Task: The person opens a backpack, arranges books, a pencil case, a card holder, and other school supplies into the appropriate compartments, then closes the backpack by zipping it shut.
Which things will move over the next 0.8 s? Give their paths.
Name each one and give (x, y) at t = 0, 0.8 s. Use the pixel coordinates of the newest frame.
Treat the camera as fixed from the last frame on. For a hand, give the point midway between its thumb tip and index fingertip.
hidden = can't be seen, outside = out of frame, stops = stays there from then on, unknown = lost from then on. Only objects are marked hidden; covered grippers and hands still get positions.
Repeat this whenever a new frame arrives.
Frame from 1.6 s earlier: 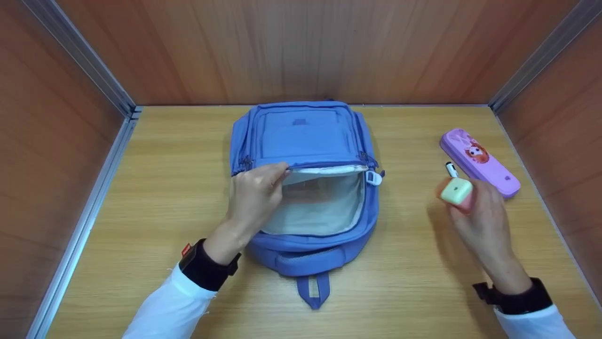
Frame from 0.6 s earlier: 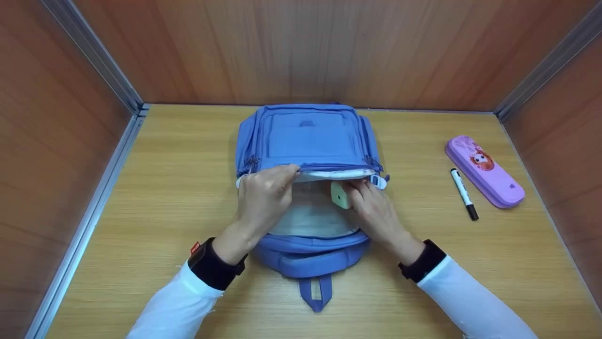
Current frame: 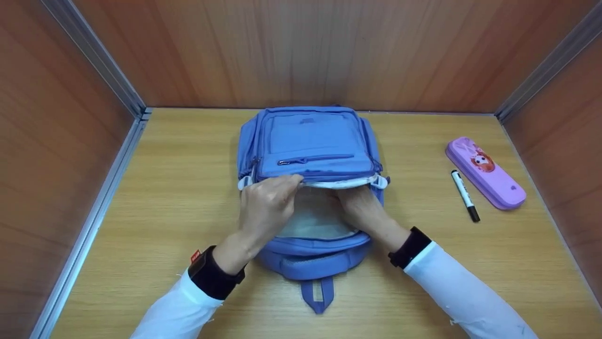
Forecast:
left hand: (298, 180) (297, 192)
right hand: (327, 187) (353, 200)

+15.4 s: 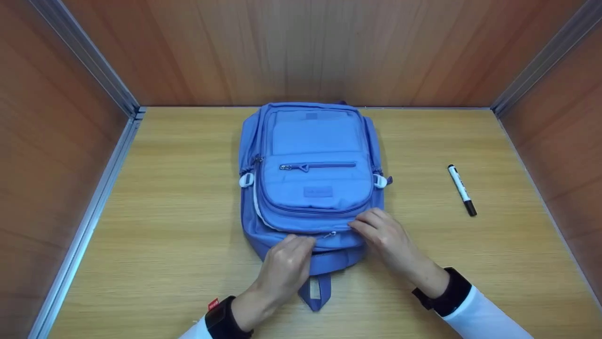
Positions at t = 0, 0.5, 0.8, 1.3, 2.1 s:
left hand: (309, 245) (282, 238) (260, 231) (236, 204) (235, 164)

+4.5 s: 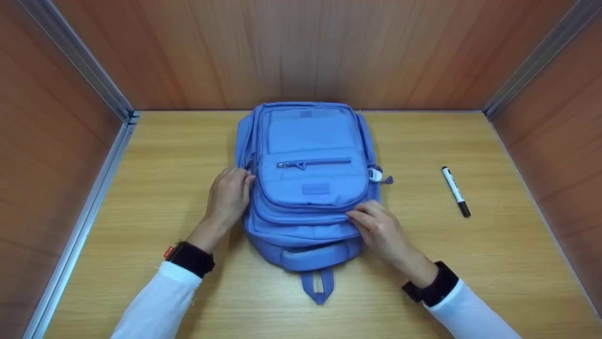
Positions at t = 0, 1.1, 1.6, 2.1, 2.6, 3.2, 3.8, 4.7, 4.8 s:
left hand: (246, 178) (280, 218) (313, 223) (335, 228) (330, 236) (313, 221) (293, 204) stops
right hand: (345, 218) (344, 218) (344, 218) (344, 217) (329, 229) (329, 229) (345, 220) (382, 184) (382, 178)

